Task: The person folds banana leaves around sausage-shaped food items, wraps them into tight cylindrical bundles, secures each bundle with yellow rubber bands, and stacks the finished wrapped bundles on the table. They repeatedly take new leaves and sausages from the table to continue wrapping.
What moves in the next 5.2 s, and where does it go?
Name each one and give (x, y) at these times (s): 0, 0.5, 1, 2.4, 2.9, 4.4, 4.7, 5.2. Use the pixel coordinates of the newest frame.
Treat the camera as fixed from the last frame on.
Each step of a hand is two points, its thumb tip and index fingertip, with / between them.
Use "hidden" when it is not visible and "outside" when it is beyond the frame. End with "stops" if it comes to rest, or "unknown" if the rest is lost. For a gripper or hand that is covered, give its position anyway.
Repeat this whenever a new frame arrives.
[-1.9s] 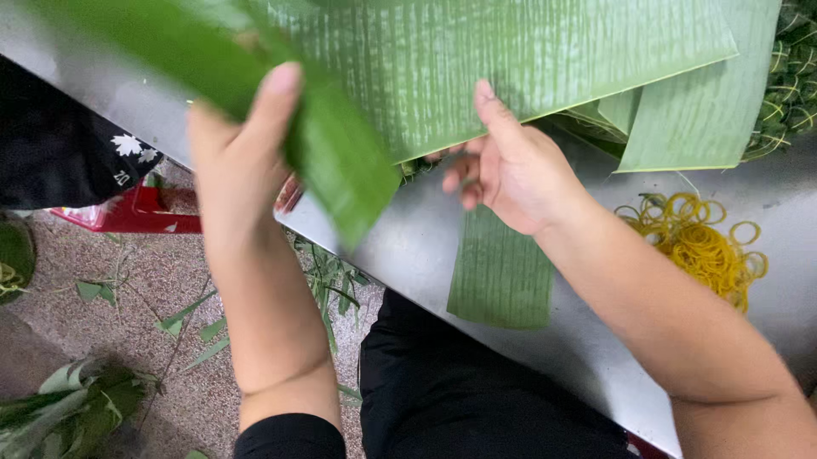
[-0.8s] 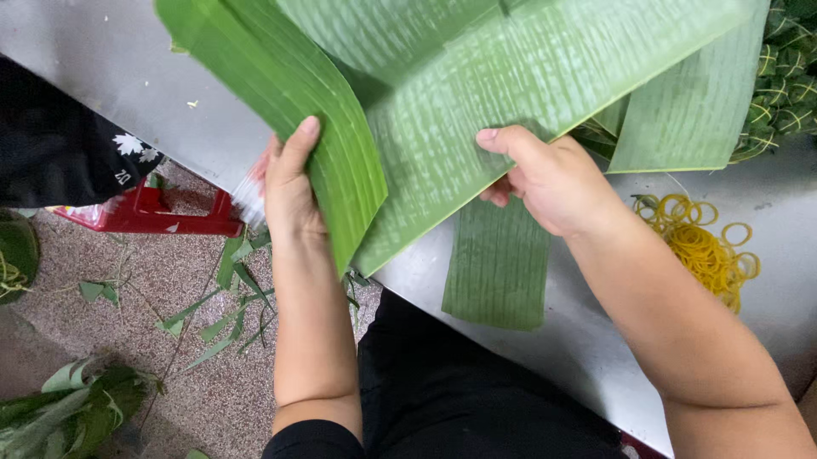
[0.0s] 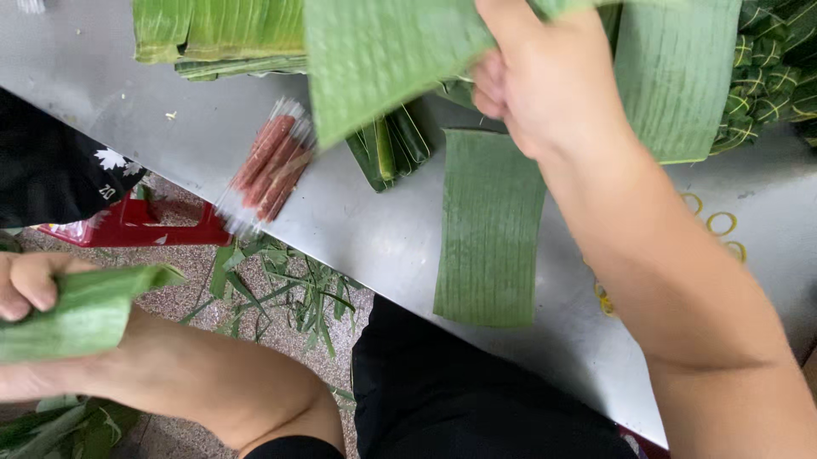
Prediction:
large banana leaf: (396, 45) (374, 81) stops
banana leaf wrapping piece: (77, 312) (411, 144) (530, 199) (495, 217) (487, 227) (485, 222) (487, 222) (481, 230)
pink sausage in plastic: hidden hidden hidden (272, 143) (284, 159) hidden hidden hidden
left hand: outside (430, 239)/(440, 230) (474, 261)/(457, 209) (301, 179)/(288, 158) (306, 181)/(275, 148) (472, 271)/(473, 252) (475, 262)/(472, 240) (464, 336)/(481, 304)
right hand: outside/(495, 25) (461, 194)/(451, 187) (536, 245)/(534, 229) (505, 292)/(484, 269) (467, 306)/(460, 275) (498, 279)/(496, 255) (498, 266)/(494, 242) (498, 262)/(490, 238)

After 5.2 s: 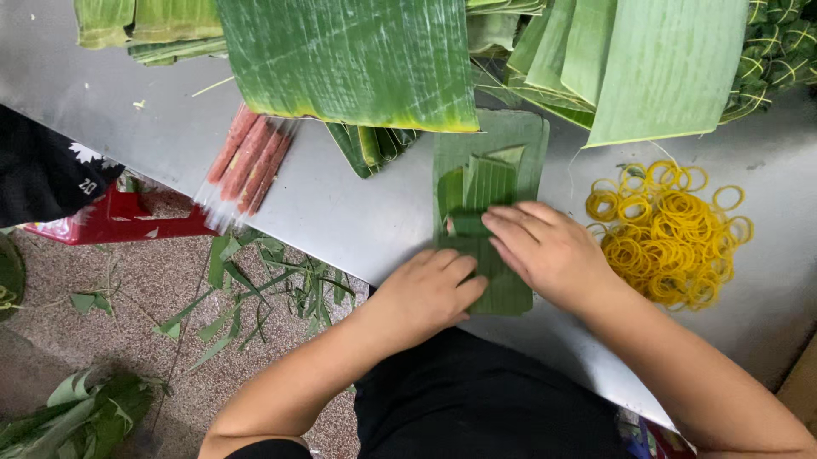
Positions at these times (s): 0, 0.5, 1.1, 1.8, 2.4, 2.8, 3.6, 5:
banana leaf wrapping piece: (477, 210) (476, 239) (486, 229) (489, 214) (486, 185) (478, 157) (472, 237) (510, 313)
left hand: (463, 319)/(479, 287) (451, 311)/(465, 289) (475, 234)/(469, 220) (481, 235)/(477, 216) (477, 201)/(474, 182) (476, 176)/(470, 138) (482, 254)/(486, 217) (494, 316)/(527, 261)
right hand: (495, 243)/(486, 219) (501, 329)/(489, 255) (495, 269)/(492, 235) (496, 247)/(487, 218) (498, 210)/(494, 182) (507, 180)/(495, 145) (493, 265)/(497, 195) (507, 321)/(499, 307)

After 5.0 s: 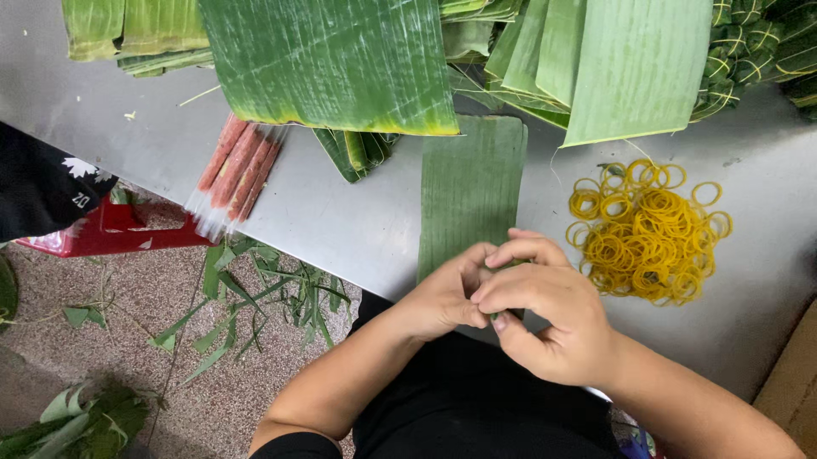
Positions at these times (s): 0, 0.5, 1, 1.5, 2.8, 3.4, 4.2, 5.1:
large banana leaf: (332, 64) (332, 64) (332, 64) (332, 64) (332, 64) (332, 64) (332, 64) (340, 15)
banana leaf wrapping piece: (500, 312) (490, 273) (514, 294) (516, 295) (460, 231) (438, 233) (486, 281) (371, 130)
yellow rubber band: hidden hidden hidden hidden (469, 265) (471, 265) (510, 284) hidden
left hand: (484, 315)/(517, 262) (494, 334)/(489, 235) (491, 311)/(521, 273) (521, 333)/(508, 245) (480, 285)/(440, 181) (463, 265)/(397, 183) (489, 333)/(494, 228) (355, 175)/(358, 139)
right hand: (497, 320)/(489, 306) (513, 288)/(511, 249) (530, 288)/(519, 285) (528, 257)/(521, 239) (498, 325)/(499, 321) (619, 290)/(554, 282) (508, 274)/(483, 243) outside

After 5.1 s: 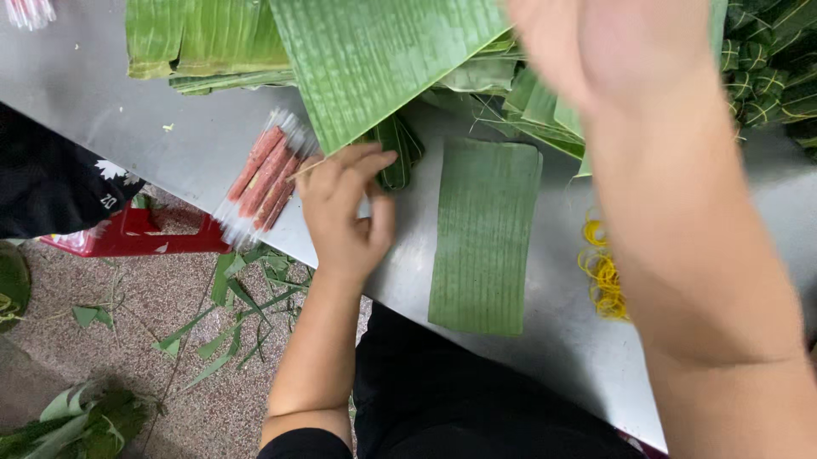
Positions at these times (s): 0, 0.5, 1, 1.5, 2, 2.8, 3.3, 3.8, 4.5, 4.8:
large banana leaf: (377, 51) (367, 60) (432, 92) (440, 139) (487, 108) (438, 119) hidden hidden (338, 40) (338, 40)
banana leaf wrapping piece: hidden hidden hidden hidden (287, 144) (234, 153) (148, 208) (309, 186) (397, 234) (118, 331)
left hand: (372, 193)/(378, 159) (270, 48)/(233, 1) (367, 152)/(300, 94) (343, 163)/(365, 148) (314, 172)/(328, 165) (356, 188)/(354, 165) (204, 273)/(230, 270) (378, 280)/(369, 242) (351, 221)/(357, 213) (62, 295)/(75, 271)

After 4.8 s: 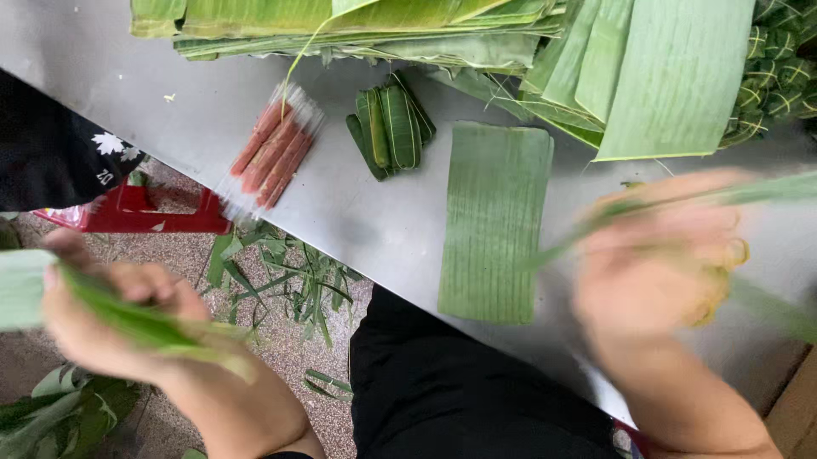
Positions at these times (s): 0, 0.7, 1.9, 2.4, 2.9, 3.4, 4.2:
banana leaf wrapping piece: (115, 306) (454, 299) (490, 227) (491, 225) (490, 227) (490, 221) (493, 204)
pink sausage in plastic: hidden (260, 138) (267, 129) (467, 262) (483, 267) hidden hidden
left hand: (57, 266)/(70, 243) (423, 222)/(466, 236) (283, 160)/(266, 145) (432, 256)/(449, 244) (470, 281)/(459, 271) (472, 281)/(481, 262) (470, 234)/(469, 215)
right hand: (619, 255)/(605, 235) (464, 336)/(437, 280) (474, 306)/(450, 282) (506, 282)/(500, 296) (498, 292)/(504, 274) (500, 285)/(496, 265) (510, 243)/(502, 216)

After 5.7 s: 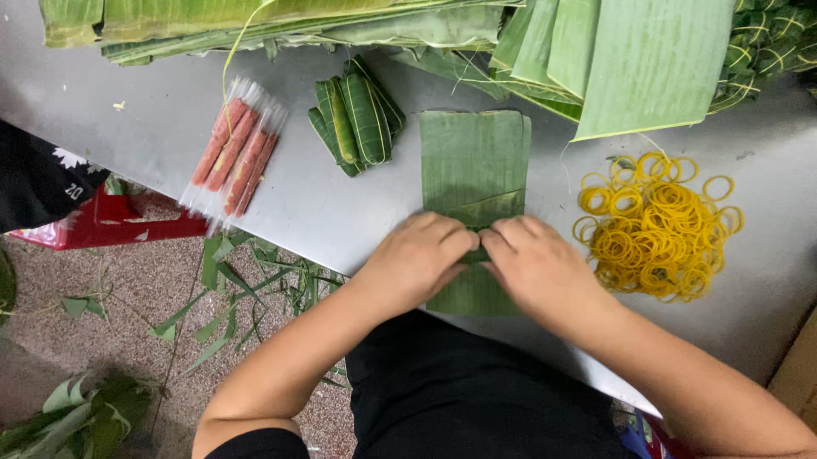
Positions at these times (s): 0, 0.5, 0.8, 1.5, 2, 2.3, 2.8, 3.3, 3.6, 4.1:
banana leaf wrapping piece: (480, 229) (478, 221) (475, 194) (472, 143) (466, 234) (469, 250) (492, 273) (500, 307) (503, 306) (506, 304)
left hand: (469, 271)/(471, 245) (467, 241)/(470, 216) (466, 209)/(459, 186) (458, 168)/(465, 118) (475, 258)/(480, 204) (475, 267)/(477, 239) (475, 326)/(479, 217) (489, 309)/(508, 255) (476, 295)/(522, 291) (489, 343)/(506, 257)
right hand: (487, 267)/(484, 235) (488, 242)/(481, 213) (484, 210)/(486, 187) (481, 169)/(485, 126) (496, 236)/(484, 181) (486, 309)/(475, 251) (494, 324)/(490, 250) (490, 323)/(482, 288) (488, 308)/(491, 289) (520, 267)/(503, 259)

